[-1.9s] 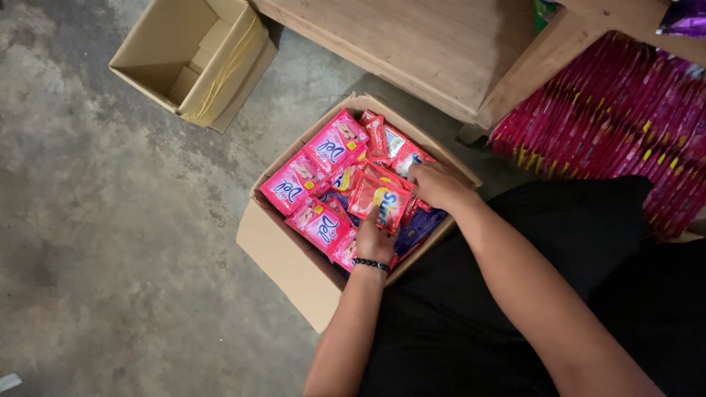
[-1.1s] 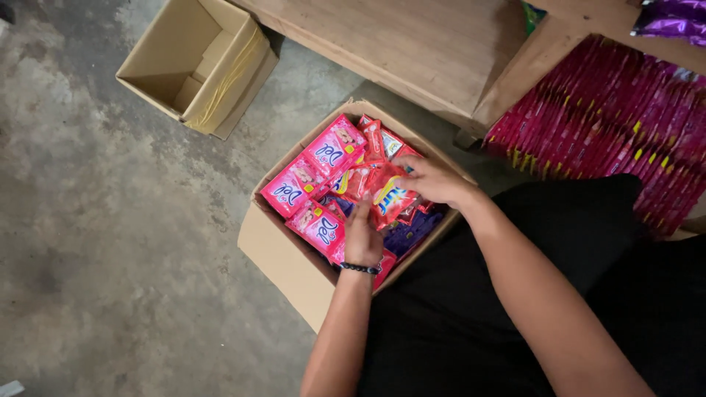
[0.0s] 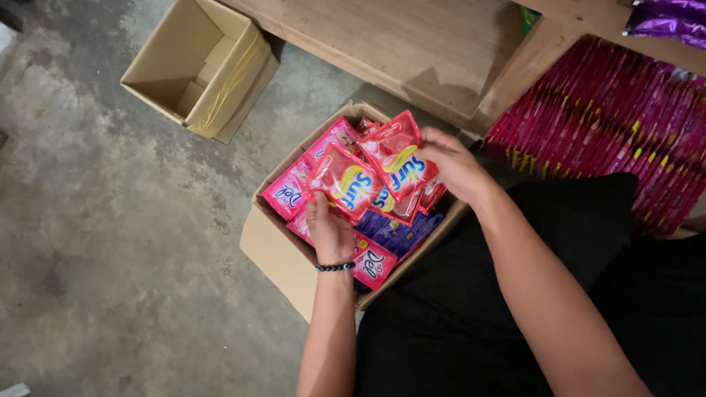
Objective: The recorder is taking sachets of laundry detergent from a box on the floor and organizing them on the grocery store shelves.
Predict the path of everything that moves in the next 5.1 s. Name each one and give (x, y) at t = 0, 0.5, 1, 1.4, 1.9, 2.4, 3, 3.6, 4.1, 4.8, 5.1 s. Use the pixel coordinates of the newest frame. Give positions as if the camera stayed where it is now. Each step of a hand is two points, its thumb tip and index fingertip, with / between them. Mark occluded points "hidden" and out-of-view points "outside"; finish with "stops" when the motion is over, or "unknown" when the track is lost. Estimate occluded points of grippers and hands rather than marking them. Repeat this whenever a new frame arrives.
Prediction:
red Surf detergent sachet bundle: (373, 170) (371, 166) (386, 187) (381, 197) (421, 172) outside hidden hidden hidden hidden hidden
left hand: (318, 194)/(319, 189) (332, 189)/(328, 174) (344, 190)/(347, 174) (338, 197)/(354, 179) (398, 174)/(388, 150) outside unknown
right hand: (414, 154)/(407, 145) (402, 165)/(395, 155) (403, 178)/(390, 163) (402, 194)/(395, 181) (471, 189)/(473, 147) outside unknown

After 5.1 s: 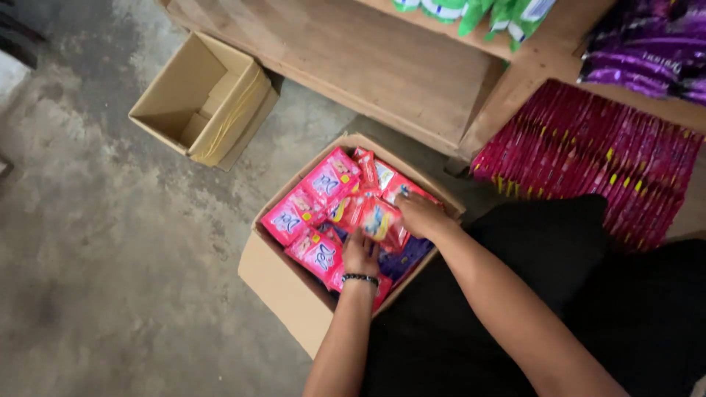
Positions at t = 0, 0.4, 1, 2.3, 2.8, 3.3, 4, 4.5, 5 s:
red Surf detergent sachet bundle: (377, 221) (381, 224) (406, 241) hidden hidden hidden hidden hidden hidden
red Surf detergent sachet bundle: hidden (400, 181) (400, 181) hidden hidden hidden (423, 188) (410, 198) (438, 197)
left hand: (357, 230)/(360, 228) (377, 234)/(378, 234) (368, 220)/(374, 207) unknown

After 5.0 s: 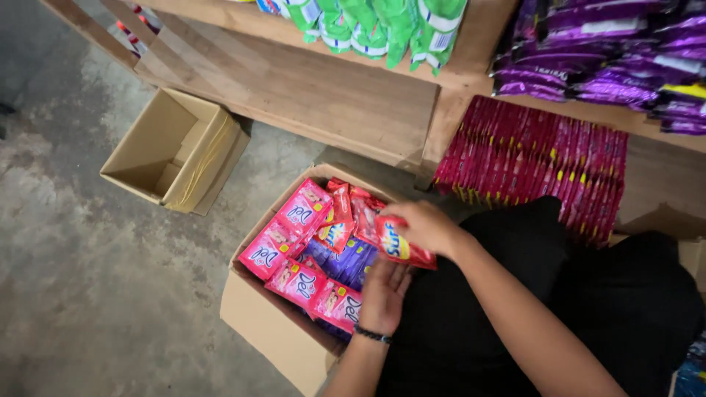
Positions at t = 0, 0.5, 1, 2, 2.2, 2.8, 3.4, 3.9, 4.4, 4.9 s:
red Surf detergent sachet bundle: (390, 237) (404, 244) outside outside outside hidden hidden hidden hidden hidden
red Surf detergent sachet bundle: hidden hidden hidden hidden hidden hidden (363, 249) (357, 249) (362, 256) (400, 249)
left hand: (383, 257)/(391, 250) (357, 241)/(395, 213) outside outside outside outside (360, 283)/(365, 276) (364, 274)/(371, 270) (371, 279)/(377, 276) (372, 251)/(382, 225)
right hand: (395, 230)/(384, 214) (450, 285)/(439, 258) outside outside outside unknown

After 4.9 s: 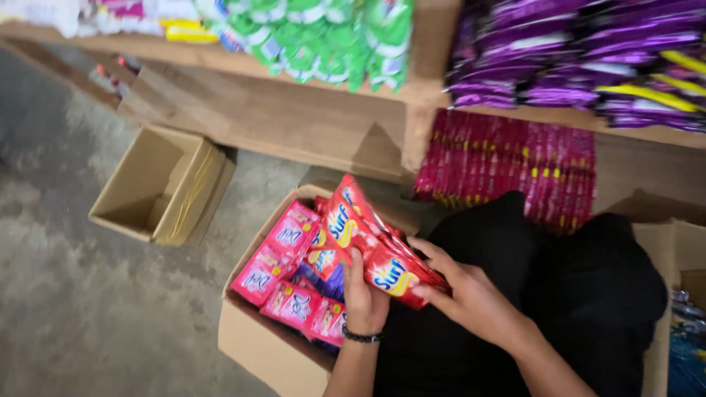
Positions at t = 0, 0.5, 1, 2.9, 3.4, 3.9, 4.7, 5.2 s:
red Surf detergent sachet bundle: (377, 245) (627, 251) outside hidden hidden hidden hidden hidden
red Surf detergent sachet bundle: hidden hidden hidden (383, 245) (327, 256) (345, 252) (357, 256) (360, 253)
left hand: (353, 250)/(362, 227) (636, 294)/(586, 222) outside unknown
right hand: (419, 289)/(417, 239) (669, 316)/outside unknown

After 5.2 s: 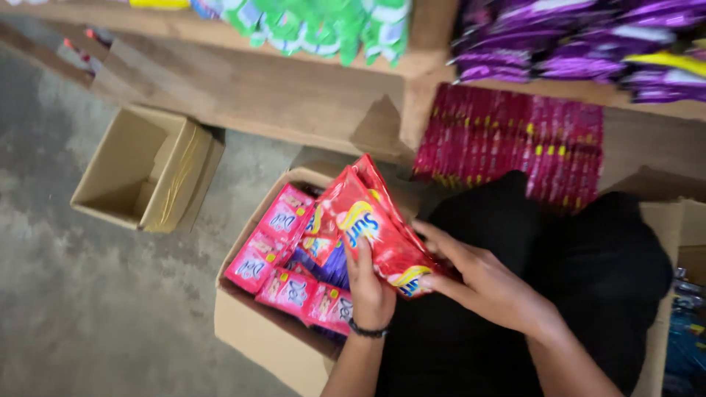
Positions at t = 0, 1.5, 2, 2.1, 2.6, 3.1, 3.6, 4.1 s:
red Surf detergent sachet bundle: (375, 232) hidden outside outside outside hidden hidden hidden
left hand: (359, 240)/(365, 217) outside outside outside outside (673, 259)/(678, 240) (311, 306)/(297, 300) (345, 262)/(353, 252)

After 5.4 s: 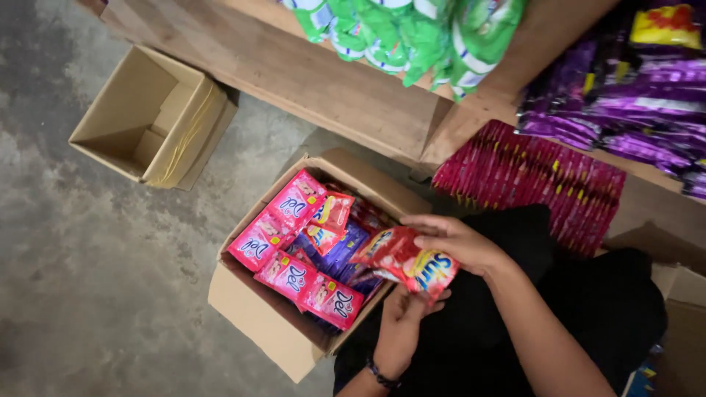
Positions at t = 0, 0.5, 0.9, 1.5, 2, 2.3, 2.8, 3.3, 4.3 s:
red Surf detergent sachet bundle: (406, 260) (478, 246) outside outside outside outside outside hidden hidden
left hand: (419, 288)/(428, 271) (469, 255)/(459, 225) outside unknown
right hand: (417, 240)/(402, 224) (521, 287)/(539, 236) outside unknown

